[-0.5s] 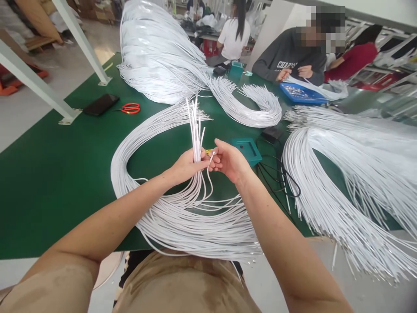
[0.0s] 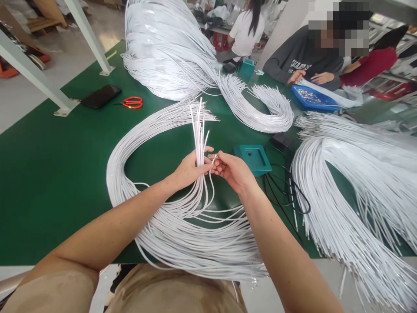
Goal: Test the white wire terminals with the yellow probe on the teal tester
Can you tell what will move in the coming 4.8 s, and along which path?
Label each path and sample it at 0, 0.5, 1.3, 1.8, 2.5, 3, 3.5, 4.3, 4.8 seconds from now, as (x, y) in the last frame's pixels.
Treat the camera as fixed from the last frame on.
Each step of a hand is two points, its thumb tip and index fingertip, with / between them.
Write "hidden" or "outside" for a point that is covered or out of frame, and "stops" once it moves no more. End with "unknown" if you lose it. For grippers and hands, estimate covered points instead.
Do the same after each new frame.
single white wire: (210, 177) (210, 177) (207, 176) (208, 178) (205, 190) hidden hidden hidden hidden
left hand: (214, 166)/(213, 151) (213, 163)/(215, 154) (209, 162)/(207, 153) (211, 164)/(208, 154) (211, 164)/(210, 156) (211, 164)/(208, 158) (211, 163)/(201, 160) (212, 162)/(208, 151) (211, 161)/(212, 153)
right hand: (218, 151)/(214, 158) (216, 158)/(213, 164) (225, 156)/(221, 159) (234, 149)/(234, 141) (202, 190)/(208, 193) (214, 164)/(213, 171) (207, 153)/(207, 157) (209, 150)/(211, 157) (213, 156)/(213, 162)

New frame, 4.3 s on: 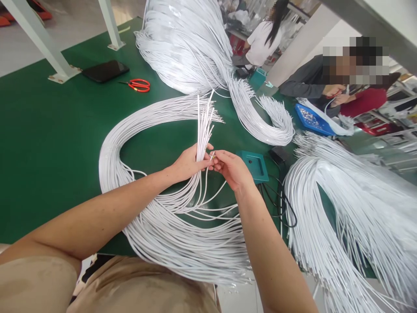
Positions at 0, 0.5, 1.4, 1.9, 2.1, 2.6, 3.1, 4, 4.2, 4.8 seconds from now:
left hand: (215, 162)/(212, 150) (214, 161)/(215, 153) (210, 164)/(208, 155) (209, 163)/(208, 155) (210, 164)/(208, 155) (213, 162)/(211, 149) (213, 165)/(214, 155) (214, 166)/(207, 158) (213, 166)/(208, 158) (214, 163)/(216, 153)
right hand: (216, 150)/(215, 157) (217, 156)/(214, 163) (226, 160)/(222, 161) (224, 159)/(222, 158) (236, 155)/(238, 146) (202, 185)/(200, 188) (212, 174)/(214, 182) (214, 148)/(216, 159) (215, 150)/(222, 164) (218, 155)/(215, 159)

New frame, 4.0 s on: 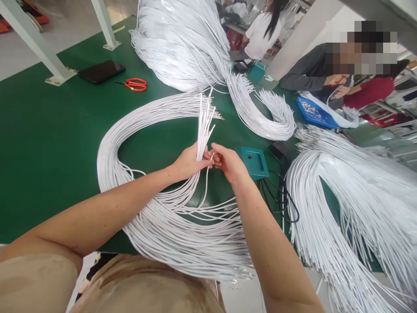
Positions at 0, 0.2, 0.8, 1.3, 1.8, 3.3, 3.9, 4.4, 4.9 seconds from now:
left hand: (212, 163)/(206, 155) (211, 162)/(206, 155) (212, 159)/(215, 149) (208, 159)/(209, 148) (206, 161)/(207, 150) (217, 157)/(214, 152) (213, 153)/(202, 150) (214, 153)/(206, 152) (212, 154)/(213, 142)
right hand: (212, 144)/(214, 155) (213, 146)/(220, 160) (216, 152)/(214, 156) (221, 153)/(219, 156) (225, 155)/(221, 157) (217, 141)/(216, 144) (215, 140)/(210, 147) (219, 138)/(213, 149) (213, 147)/(211, 151)

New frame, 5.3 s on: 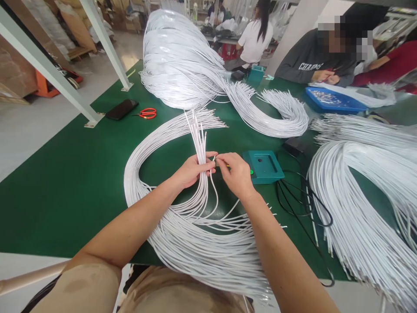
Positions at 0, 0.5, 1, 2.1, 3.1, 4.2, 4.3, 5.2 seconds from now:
single white wire: (212, 178) (211, 178) (214, 183) (216, 185) (210, 220) hidden hidden hidden
left hand: (216, 163)/(216, 155) (217, 165)/(216, 155) (218, 166)/(217, 158) (217, 170)/(216, 163) (214, 163)/(214, 156) (207, 159)/(204, 157) (209, 159)/(202, 158) (214, 164)/(204, 160)
right hand: (220, 158)/(217, 162) (214, 159)/(212, 163) (228, 162)/(224, 159) (241, 156)/(242, 147) (215, 222)/(217, 227) (210, 161)/(213, 166) (208, 165)/(211, 171) (211, 155)/(211, 158)

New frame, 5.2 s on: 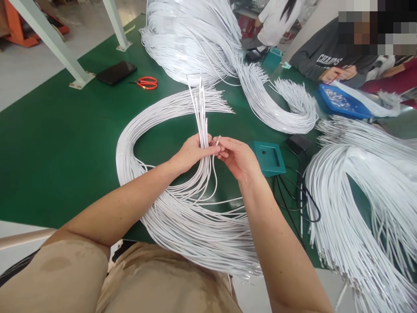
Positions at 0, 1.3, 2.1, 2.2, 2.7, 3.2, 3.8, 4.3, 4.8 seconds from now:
single white wire: (214, 162) (215, 169) (216, 171) (216, 171) (214, 169) (203, 200) hidden hidden hidden
single white wire: hidden hidden hidden hidden hidden hidden (219, 154) (212, 161) (218, 162)
left hand: (222, 150)/(210, 145) (220, 154)/(222, 143) (220, 156)/(219, 145) (219, 157)/(219, 146) (219, 155)/(217, 144) (220, 151)/(219, 145) (220, 144)/(215, 144) (218, 148)/(211, 142) (221, 153)/(211, 146)
right hand: (220, 139)/(219, 142) (225, 147)/(222, 151) (238, 152)/(233, 154) (237, 152)/(233, 153) (241, 149)/(242, 139) (211, 207)/(208, 208) (221, 141)/(222, 149) (218, 142)/(219, 144) (221, 140)/(223, 146)

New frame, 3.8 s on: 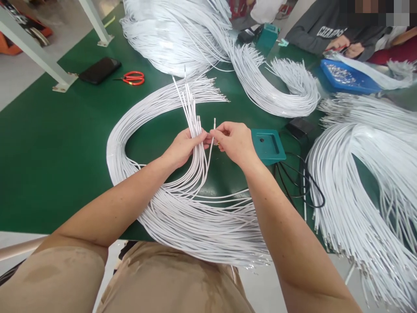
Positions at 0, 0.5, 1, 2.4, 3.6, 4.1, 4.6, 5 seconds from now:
bunch of white wires: (197, 141) (196, 142) (198, 144) (199, 144) (202, 146) (202, 148) (200, 147) (197, 146)
single white wire: (212, 145) (205, 153) (211, 153) (209, 154) (213, 162) (212, 163) (210, 163) (207, 158)
left hand: (211, 134)/(207, 135) (210, 139)/(202, 133) (213, 144)/(202, 138) (214, 142)/(208, 134) (213, 149)/(215, 135) (212, 149)/(214, 138) (211, 150)/(212, 140) (213, 146)/(208, 128)
right hand: (212, 131)/(215, 139) (209, 132)/(211, 135) (212, 130)/(214, 136) (214, 129)/(213, 134) (229, 144)/(226, 138) (229, 143)/(225, 140) (241, 136)/(246, 123) (206, 174)/(207, 176)

